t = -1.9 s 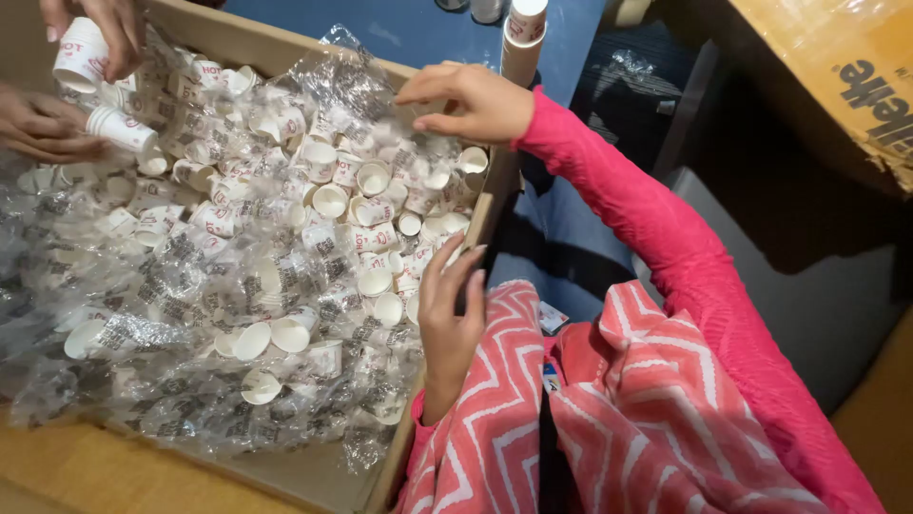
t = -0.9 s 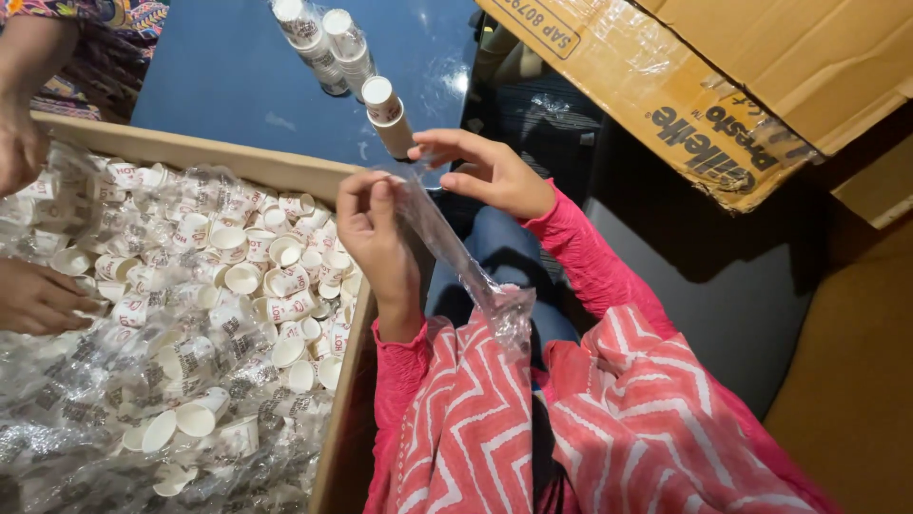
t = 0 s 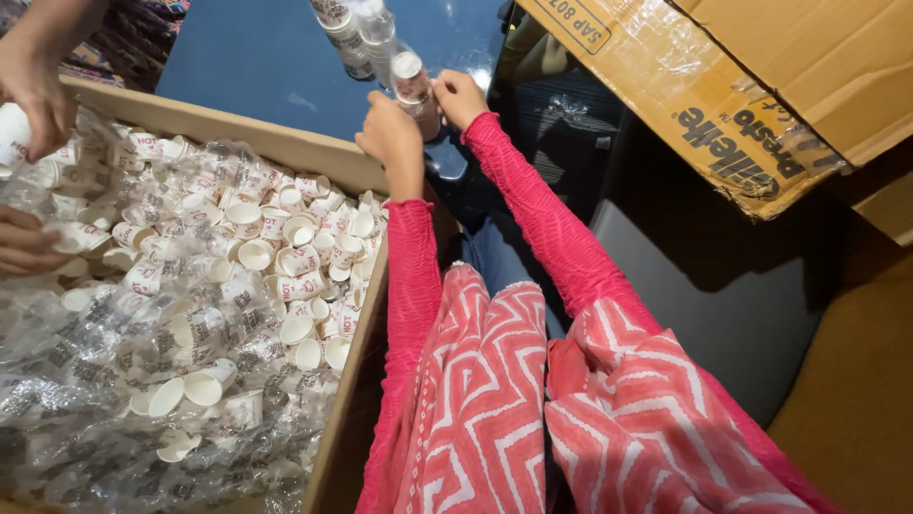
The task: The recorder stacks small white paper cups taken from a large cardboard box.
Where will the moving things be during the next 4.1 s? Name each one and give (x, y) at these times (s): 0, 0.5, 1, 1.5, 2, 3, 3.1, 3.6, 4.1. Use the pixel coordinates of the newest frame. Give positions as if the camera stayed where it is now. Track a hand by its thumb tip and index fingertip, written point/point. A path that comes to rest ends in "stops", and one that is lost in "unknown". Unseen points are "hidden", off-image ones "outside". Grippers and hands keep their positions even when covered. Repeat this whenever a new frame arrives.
clear plastic sleeve: (399, 74) (445, 83) (430, 151) (447, 84) (448, 107) (434, 125) (427, 124) (426, 141) (503, 82)
stack of white paper cups: (415, 96) (452, 82) (433, 154) (451, 87) (455, 112) (431, 124) (424, 123) (424, 140) (502, 82)
left hand: (390, 103)/(386, 106) (406, 69)/(402, 69) (385, 54)/(391, 54) (370, 79)/(354, 47) (440, 75)/(441, 47) (419, 118)/(416, 94) (415, 118)/(408, 98) (407, 146)/(417, 133) (435, 139)/(401, 103)
right hand: (430, 79)/(435, 97) (469, 58)/(455, 50) (450, 47)/(454, 45) (467, 17)/(474, 6) (438, 80)/(447, 64) (444, 119)/(426, 93) (437, 120)/(420, 85) (436, 144)/(430, 129) (515, 93)/(505, 88)

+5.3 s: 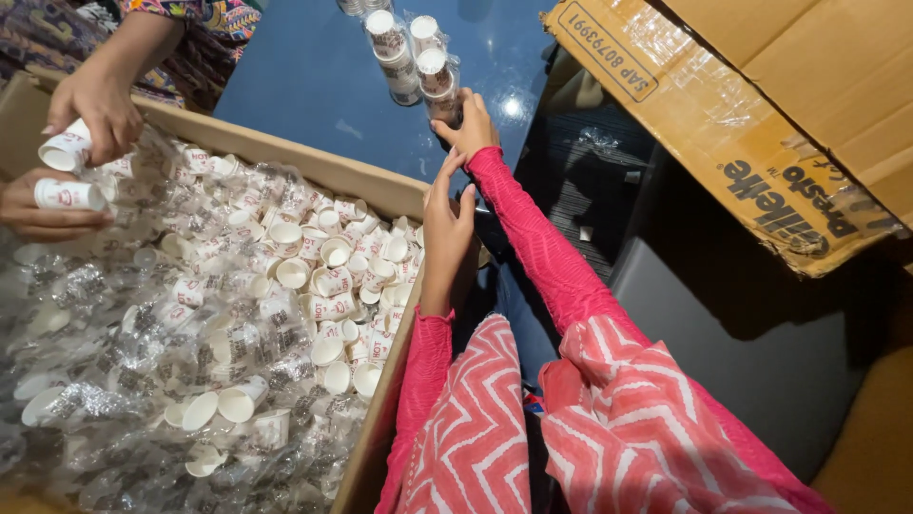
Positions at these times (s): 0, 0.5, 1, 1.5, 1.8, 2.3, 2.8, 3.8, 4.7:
clear plastic sleeve: (439, 89) (428, 107) stops
stack of white paper cups: (439, 89) (428, 107) stops
stack of white paper cups: hidden hidden hidden hidden hidden (227, 462) (232, 453) (223, 451) (244, 442)
left hand: (473, 188)/(461, 155) (469, 192)/(472, 175) (291, 405)/(276, 382) (242, 445)/(212, 423) (224, 463)/(201, 439) (253, 453)/(197, 440) (260, 440)/(206, 440) (248, 433)/(187, 432) (279, 415)/(176, 413)
right hand: (431, 124)/(455, 95) (450, 105)/(468, 80) (349, 181)/(335, 182) (288, 308)/(287, 299) (280, 283)/(287, 281) (252, 460)/(248, 465) (351, 338)/(338, 326) (279, 283)/(291, 276) (270, 383)/(263, 379)

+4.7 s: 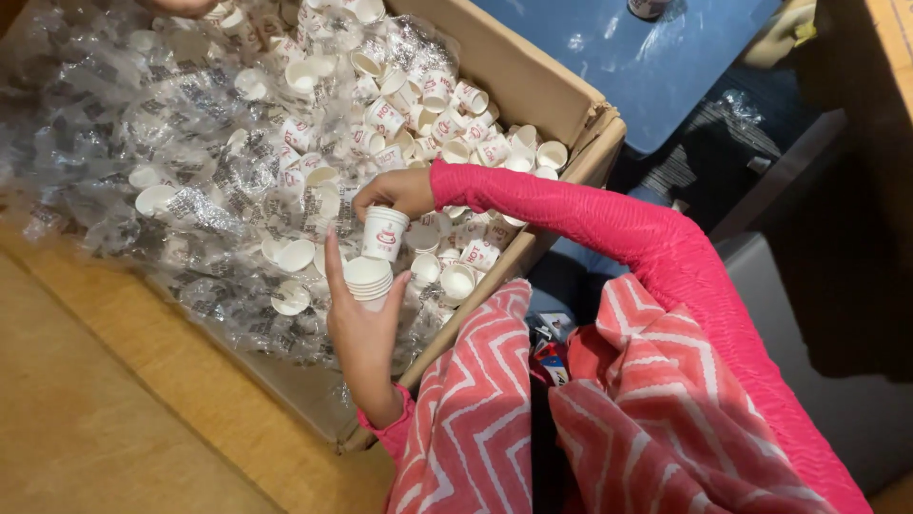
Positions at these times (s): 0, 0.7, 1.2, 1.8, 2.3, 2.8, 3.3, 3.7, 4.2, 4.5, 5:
stack of white paper cups: (369, 283) (360, 282) (366, 283) (381, 288) (375, 289) (378, 284) (385, 295) (381, 292) (383, 283) (391, 278) (425, 291)
left hand: (404, 271)/(319, 229) (389, 272)/(334, 245) (399, 275)/(338, 244) (420, 285)/(325, 241) (408, 283)/(351, 252) (411, 279)/(350, 247) (420, 285)/(329, 246) (405, 283)/(358, 252) (411, 276)/(356, 240) (415, 274)/(362, 234) (454, 305)/(409, 235)
right hand: (382, 238)/(376, 232) (399, 231)/(411, 236) (384, 212)/(388, 205) (378, 251)/(382, 259) (392, 152)/(385, 148) (437, 199)/(433, 189) (383, 258)/(387, 250) (461, 207)/(432, 173) (498, 229)/(460, 207) (453, 184)/(445, 179) (418, 266)/(406, 253)

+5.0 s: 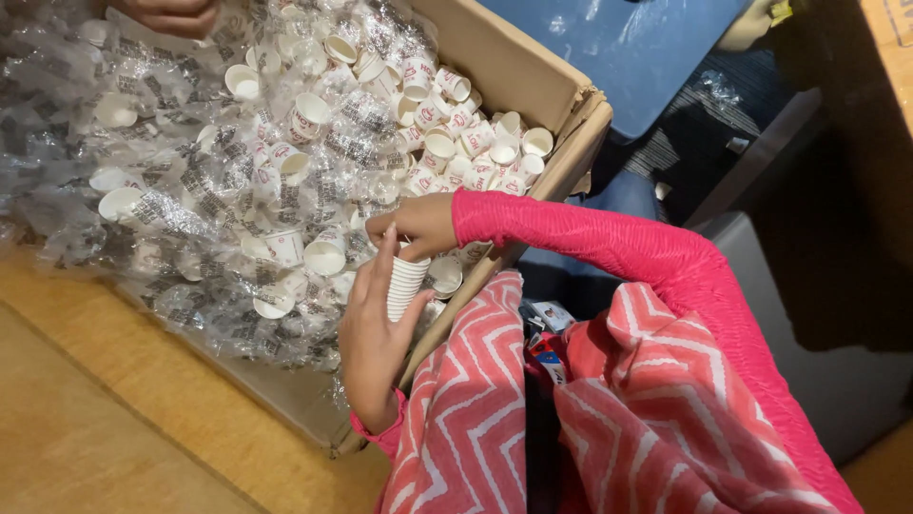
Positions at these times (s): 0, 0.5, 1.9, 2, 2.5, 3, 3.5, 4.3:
stack of white paper cups: (405, 284) (361, 273) (375, 270) (376, 270) (390, 275) (388, 272) (367, 269) (373, 259)
left hand: (435, 296)/(386, 227) (392, 274)/(326, 232) (399, 271)/(345, 227) (400, 271)/(345, 226) (419, 282)/(355, 233) (414, 274)/(357, 231) (392, 268)/(329, 232) (401, 267)/(337, 229)
right hand: (399, 258)/(385, 245) (453, 202)/(417, 209) (471, 213)/(468, 202) (447, 201)/(439, 189) (389, 245)/(356, 236) (469, 212)/(478, 204) (443, 201)/(430, 195) (416, 198)/(401, 194)

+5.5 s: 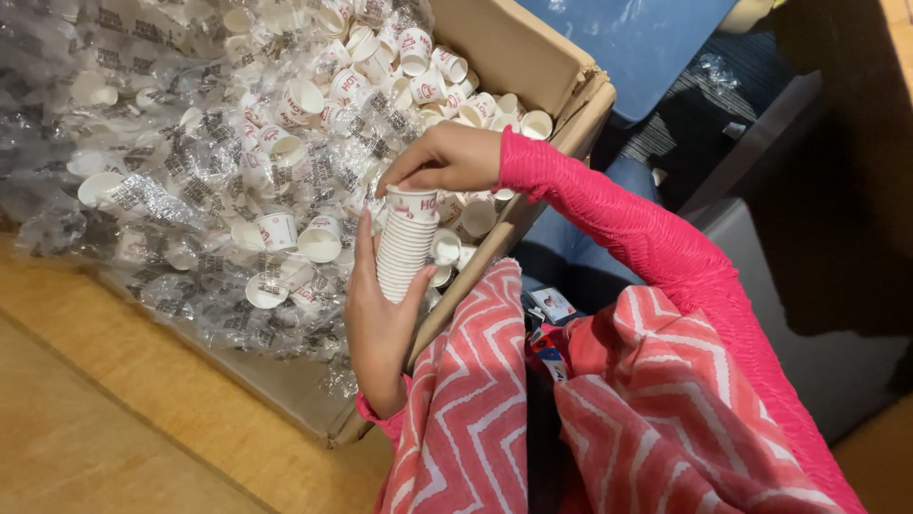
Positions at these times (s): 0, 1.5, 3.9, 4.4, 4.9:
stack of white paper cups: (404, 254) (395, 248) hidden (657, 25) (657, 25)
left hand: (427, 264)/(359, 208) (418, 260)/(357, 211) (394, 255)/(388, 211) stops
right hand: (406, 191)/(385, 187) (440, 231)/(363, 206) unknown

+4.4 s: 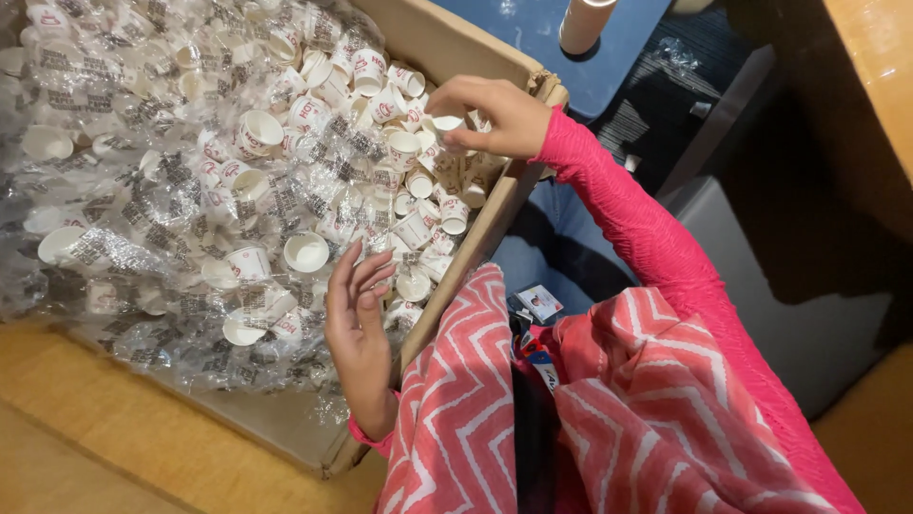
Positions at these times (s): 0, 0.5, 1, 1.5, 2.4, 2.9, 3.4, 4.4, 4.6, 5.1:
left hand: (366, 283)/(356, 244) (371, 282)/(355, 244) (366, 279)/(352, 246) (366, 278)/(347, 244) (377, 284)/(364, 252) (375, 279)/(349, 242) (371, 281)/(337, 244) (380, 283)/(359, 259) (383, 283)/(361, 257) (363, 272)/(348, 249)
right hand: (450, 142)/(433, 109) (442, 146)/(440, 94) (447, 131)/(443, 100) (443, 146)/(424, 131) (441, 168)/(419, 153) (466, 118)/(439, 82) unknown

